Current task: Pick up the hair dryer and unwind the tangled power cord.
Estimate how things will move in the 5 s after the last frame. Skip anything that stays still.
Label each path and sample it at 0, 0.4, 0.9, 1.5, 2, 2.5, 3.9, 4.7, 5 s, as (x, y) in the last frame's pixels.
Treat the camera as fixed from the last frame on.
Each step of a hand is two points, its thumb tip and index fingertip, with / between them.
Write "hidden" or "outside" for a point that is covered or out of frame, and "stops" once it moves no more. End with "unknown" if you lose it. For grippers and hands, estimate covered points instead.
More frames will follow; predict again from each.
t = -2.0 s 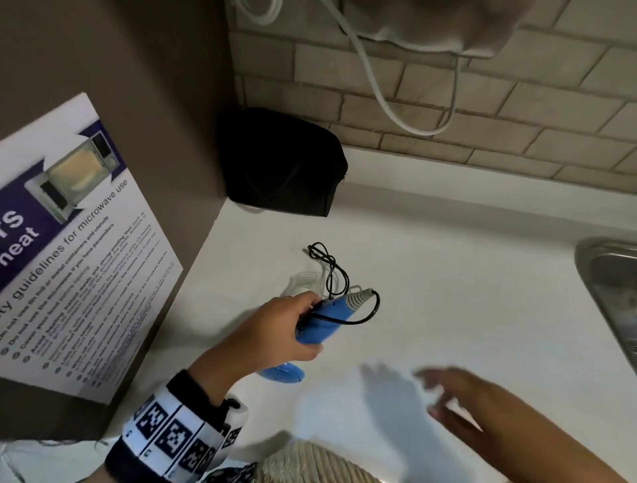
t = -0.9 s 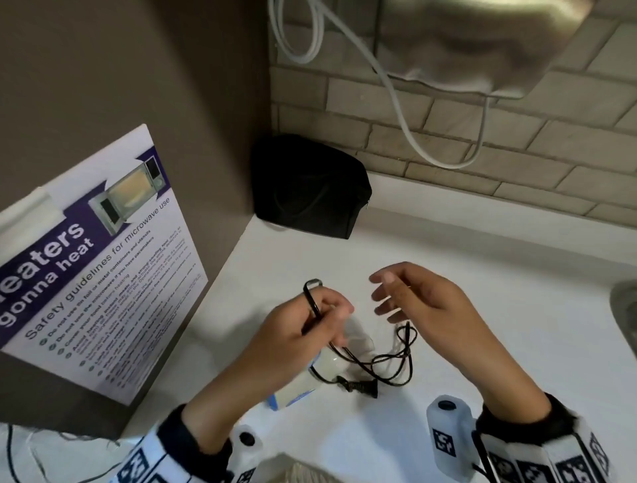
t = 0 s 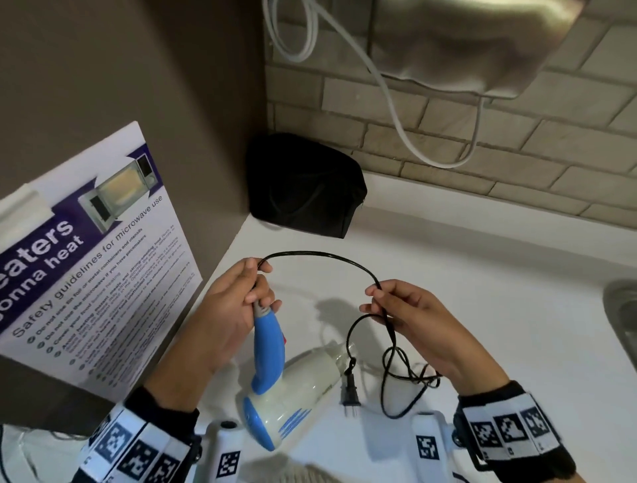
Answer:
blue and white hair dryer: (289, 390) (296, 401) (295, 405) (303, 403) (315, 412) stops
black power cord: (390, 344) (384, 342) (375, 329) (374, 327) (376, 338) (331, 286) (336, 298) (335, 289) (320, 278)
left hand: (253, 262)/(268, 273) (264, 264)/(279, 272) (237, 269)/(245, 283) (233, 304)/(247, 310) (318, 288)/(325, 299) (258, 270)/(270, 286) (269, 274)/(281, 290) (299, 289)/(307, 292) (261, 269)/(273, 285)
right hand: (378, 294)/(367, 295) (359, 267)/(345, 272) (364, 271)/(356, 286) (366, 286)/(364, 297) (328, 278)/(332, 297) (339, 285)/(345, 307) (323, 302)/(325, 301) (355, 287)/(343, 273) (377, 283)/(367, 267)

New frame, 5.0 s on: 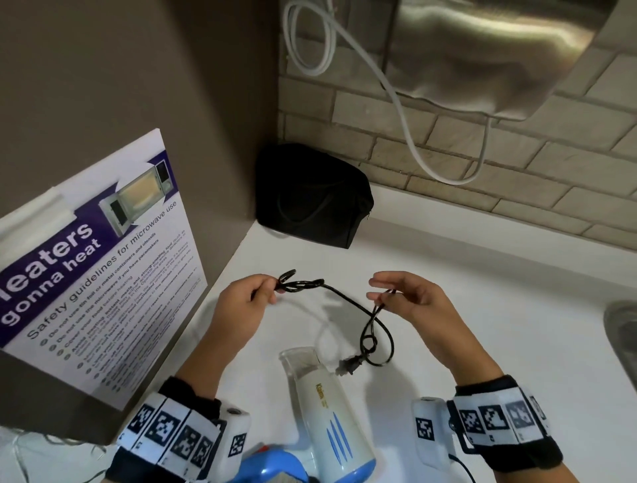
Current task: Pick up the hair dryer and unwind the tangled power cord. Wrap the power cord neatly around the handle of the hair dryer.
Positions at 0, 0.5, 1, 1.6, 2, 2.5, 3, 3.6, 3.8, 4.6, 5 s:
black power cord: (328, 289) (323, 276) (318, 281) (318, 274) (323, 277) (321, 270) (321, 279) (322, 283) (317, 289) (310, 284) (301, 259)
left hand: (269, 277)/(282, 294) (241, 269)/(259, 283) (229, 271)/(246, 287) (269, 274)/(284, 268) (285, 279)/(297, 271) (280, 277)/(291, 271) (286, 281)/(293, 270) (294, 282)/(305, 272) (296, 282)/(294, 275) (266, 274)/(277, 285) (261, 273)/(278, 281)
right hand: (384, 296)/(375, 280) (407, 294)/(400, 298) (432, 314)/(424, 315) (382, 312)/(424, 250) (345, 292)/(338, 273) (355, 280)/(348, 293) (353, 289)/(347, 297) (325, 295)/(311, 295) (312, 299)/(313, 258) (319, 286)/(316, 294) (338, 292)/(329, 294)

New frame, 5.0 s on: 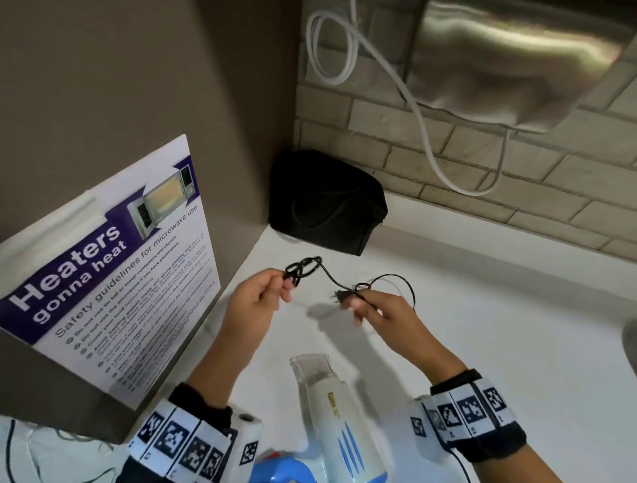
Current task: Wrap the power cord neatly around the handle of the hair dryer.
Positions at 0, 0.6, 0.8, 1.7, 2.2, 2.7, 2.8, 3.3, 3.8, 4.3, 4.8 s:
black power cord: (317, 266) (312, 264) (321, 267) (330, 310) (326, 315) (330, 330) (334, 318) (333, 309) (341, 319) (342, 321) (340, 315)
left hand: (276, 278)/(294, 287) (299, 277)/(305, 271) (299, 267)/(322, 292) (328, 300)/(329, 280) (280, 273)/(279, 269) (249, 247)/(265, 260) (226, 245)/(243, 255) (241, 249)/(258, 249) (299, 255)/(319, 253) (332, 350)/(325, 301) (308, 303)/(295, 317)
right hand: (352, 300)/(343, 301) (376, 290)/(358, 285) (368, 292)/(348, 276) (354, 297)/(353, 305) (372, 297)/(373, 307) (388, 304)/(387, 311) (398, 307)/(398, 314) (399, 335)/(389, 347) (348, 299)/(347, 300) (413, 238)/(397, 255) (435, 274)/(423, 276)

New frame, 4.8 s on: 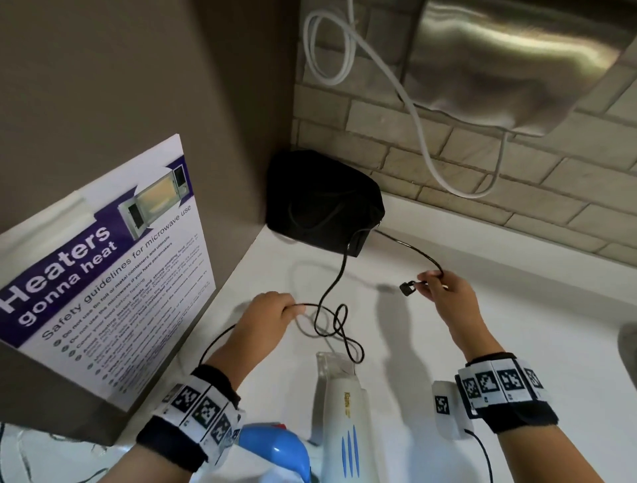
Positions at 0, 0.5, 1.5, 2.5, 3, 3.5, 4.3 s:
black power cord: (335, 317) (298, 288) (342, 274) (351, 293) (329, 292) (326, 321) (322, 317)
left hand: (303, 304)/(291, 318) (285, 263)/(299, 263) (245, 247)/(267, 268) (324, 276)/(331, 295) (274, 253)/(287, 263) (303, 272)/(311, 292) (290, 236)/(303, 255)
right hand: (432, 276)/(419, 279) (407, 333)/(379, 308) (383, 288)/(374, 295) (368, 279)/(342, 262) (367, 269)/(380, 301) (357, 298)/(342, 303) (363, 322)/(359, 325)

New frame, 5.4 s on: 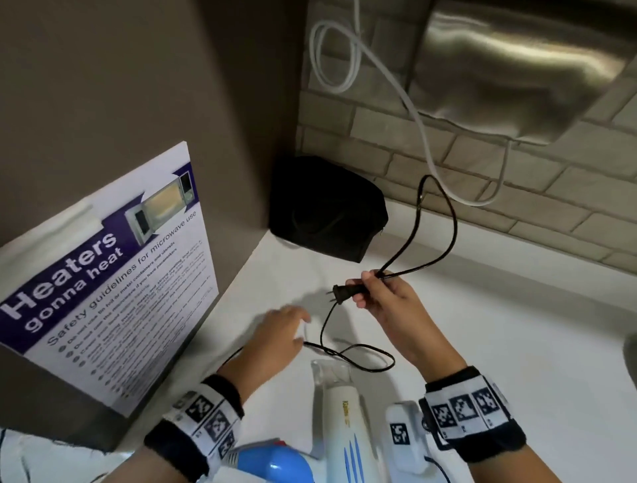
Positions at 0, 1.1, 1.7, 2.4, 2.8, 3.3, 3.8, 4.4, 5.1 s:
black power cord: (338, 324) (344, 339) (351, 352) (307, 274) (318, 311) (307, 275) (310, 279) (322, 282) (317, 265)
left hand: (302, 334)/(311, 316) (288, 275)/(292, 282) (289, 281)/(304, 293) (248, 279)/(260, 293) (272, 276)/(282, 297) (234, 294)/(231, 292) (213, 310)/(204, 292) (250, 288)/(255, 275) (289, 265)/(298, 286)
right hand: (366, 274)/(355, 282) (409, 326)/(418, 326) (295, 280)/(275, 261) (321, 285)/(313, 292) (287, 287)/(283, 264) (347, 287)/(337, 290) (380, 290)/(370, 292) (378, 295)/(371, 312) (350, 261)/(356, 275)

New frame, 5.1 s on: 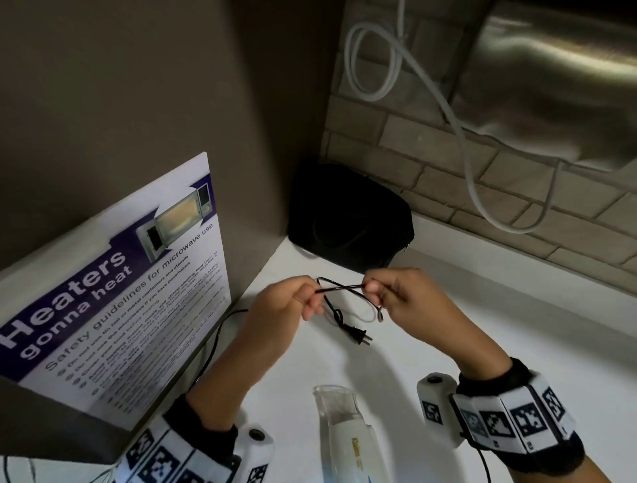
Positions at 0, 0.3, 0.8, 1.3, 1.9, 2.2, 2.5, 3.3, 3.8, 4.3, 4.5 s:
black power cord: (336, 291) (325, 283) (306, 284) (259, 273) (310, 380) (312, 308) (303, 304) (314, 317) (310, 298) (311, 305) (313, 300)
left hand: (307, 289)/(315, 314) (265, 281)/(271, 305) (242, 289)/(222, 297) (228, 323)/(238, 344) (331, 328)/(332, 307) (295, 310)/(310, 322) (258, 302)/(276, 314) (326, 315)/(329, 316) (282, 296)/(297, 305) (302, 297)/(308, 311) (306, 291)/(304, 305)
right hand: (372, 287)/(379, 306) (363, 286)/(370, 305) (383, 302)/(370, 312) (394, 284)/(382, 299) (326, 316)/(324, 327) (339, 304)/(346, 325) (346, 305)/(356, 326) (328, 309)/(335, 311) (344, 291)/(340, 283) (326, 276)/(328, 270) (319, 278)/(318, 281)

